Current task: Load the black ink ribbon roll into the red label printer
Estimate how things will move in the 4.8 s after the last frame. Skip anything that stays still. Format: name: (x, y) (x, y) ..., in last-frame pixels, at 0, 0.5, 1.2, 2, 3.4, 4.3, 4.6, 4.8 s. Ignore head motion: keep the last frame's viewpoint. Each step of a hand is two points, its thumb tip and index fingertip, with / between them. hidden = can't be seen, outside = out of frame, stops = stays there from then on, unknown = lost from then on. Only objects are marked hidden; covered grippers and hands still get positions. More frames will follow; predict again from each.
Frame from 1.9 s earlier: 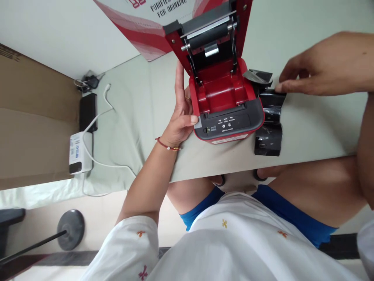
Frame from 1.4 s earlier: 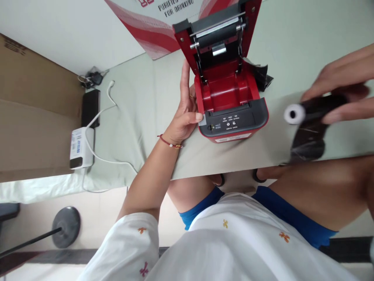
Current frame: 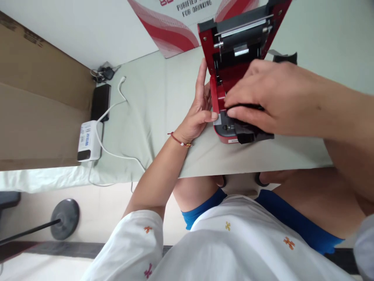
red label printer: (244, 101) (246, 100) (257, 99) (251, 96) (249, 98) (245, 104) stops
black ink ribbon roll: (240, 99) (241, 99) (247, 99) (239, 123) (254, 96) (240, 99) (332, 42) (350, 86)
left hand: (219, 120)/(212, 57) (217, 102)/(207, 56) (188, 48)/(203, 21) (208, 105)/(226, 97) (220, 118)/(203, 74) (221, 118)/(216, 78) stops

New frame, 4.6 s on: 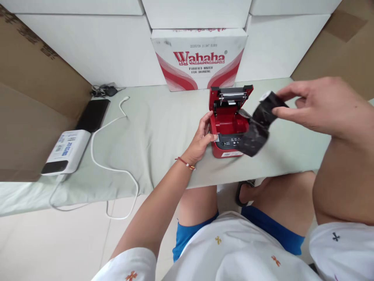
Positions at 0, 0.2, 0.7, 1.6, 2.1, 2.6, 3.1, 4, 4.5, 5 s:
black ink ribbon roll: (270, 108) (283, 127) (275, 132) stops
black ink ribbon roll: (246, 120) (246, 120) (248, 121) (227, 123) (226, 122) (232, 122) (232, 135) (232, 136) (231, 126) (228, 128)
left hand: (218, 136)/(214, 112) (218, 136)/(213, 112) (216, 135)/(212, 112) (217, 135)/(210, 111) (216, 136)/(209, 111) (203, 91)/(215, 93) (214, 127)/(222, 129) (215, 135)/(198, 106) (216, 135)/(210, 110) (216, 135)/(212, 111)
right hand: (265, 107)/(272, 105) (276, 123)/(286, 125) (245, 119)/(244, 119) (229, 122)/(226, 122) (228, 147)/(221, 138) (234, 151)/(229, 144) (239, 152)/(229, 147) (243, 153)/(231, 147) (238, 118)/(233, 122) (231, 127)/(230, 126)

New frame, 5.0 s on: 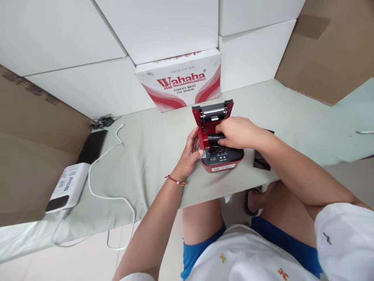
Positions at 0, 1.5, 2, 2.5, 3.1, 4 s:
red label printer: (219, 146) (217, 141) (217, 141) (219, 145) (220, 143) (217, 135)
black ink ribbon roll: (266, 136) hidden hidden hidden (219, 146) (226, 153)
black ink ribbon roll: (216, 140) (248, 128) stops
left hand: (203, 151)/(199, 127) (201, 154)/(199, 130) (201, 154)/(200, 130) (202, 152)/(199, 128) (218, 176)/(207, 147) (208, 173)/(206, 155)

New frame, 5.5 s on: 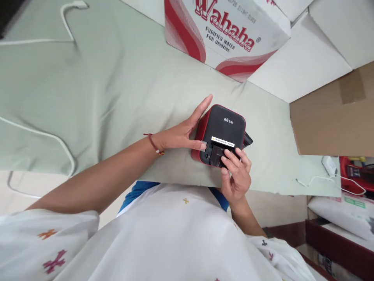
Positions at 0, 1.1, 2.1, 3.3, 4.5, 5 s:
black ink ribbon roll: (218, 154) (222, 136) (245, 163) stops
black ink ribbon roll: (248, 140) hidden (247, 148) (217, 132) (222, 148) (222, 148)
left hand: (205, 153)/(213, 95) (205, 145)/(215, 95) (206, 144)/(216, 97) (209, 143)/(217, 100) (210, 135)/(224, 121) (208, 148)/(217, 105)
right hand: (224, 169)/(221, 159) (220, 134)/(219, 128) (247, 151)/(245, 145) (220, 162)/(212, 156) (256, 148)/(238, 143) (235, 157)/(233, 140)

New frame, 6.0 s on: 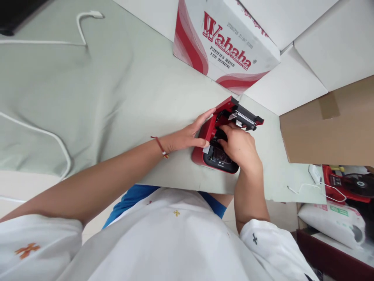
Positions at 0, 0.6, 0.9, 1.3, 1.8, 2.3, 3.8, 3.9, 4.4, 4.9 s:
black ink ribbon roll: (248, 164) (248, 164) (248, 164) (252, 167) (236, 143) (219, 139) (236, 165) (236, 171) (234, 171) (239, 168)
black ink ribbon roll: (220, 139) (254, 160) (242, 153) (242, 153) (242, 153) (242, 153) (242, 153) (242, 153) (242, 153) hidden
right hand: (222, 140)/(218, 132) (253, 162)/(252, 157) (249, 157)/(249, 150) (249, 167)/(246, 160) (232, 143)/(226, 132) (222, 135)/(216, 127) (218, 172)/(218, 163) (219, 172)/(218, 163) (219, 173)/(217, 163) (220, 175)/(217, 166)

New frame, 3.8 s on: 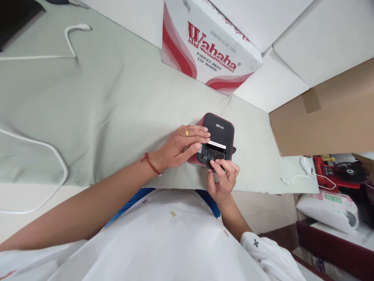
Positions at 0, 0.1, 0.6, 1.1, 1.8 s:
black ink ribbon roll: (215, 155) (215, 155) (214, 155) (215, 154) (212, 140)
left hand: (200, 147)/(212, 144) (201, 149)/(212, 144) (200, 150)/(202, 112) (203, 150)/(200, 108) (199, 147)/(205, 117)
right hand: (213, 170)/(211, 160) (213, 170)/(211, 160) (213, 170)/(210, 160) (214, 172)/(210, 163) (216, 140)/(213, 135)

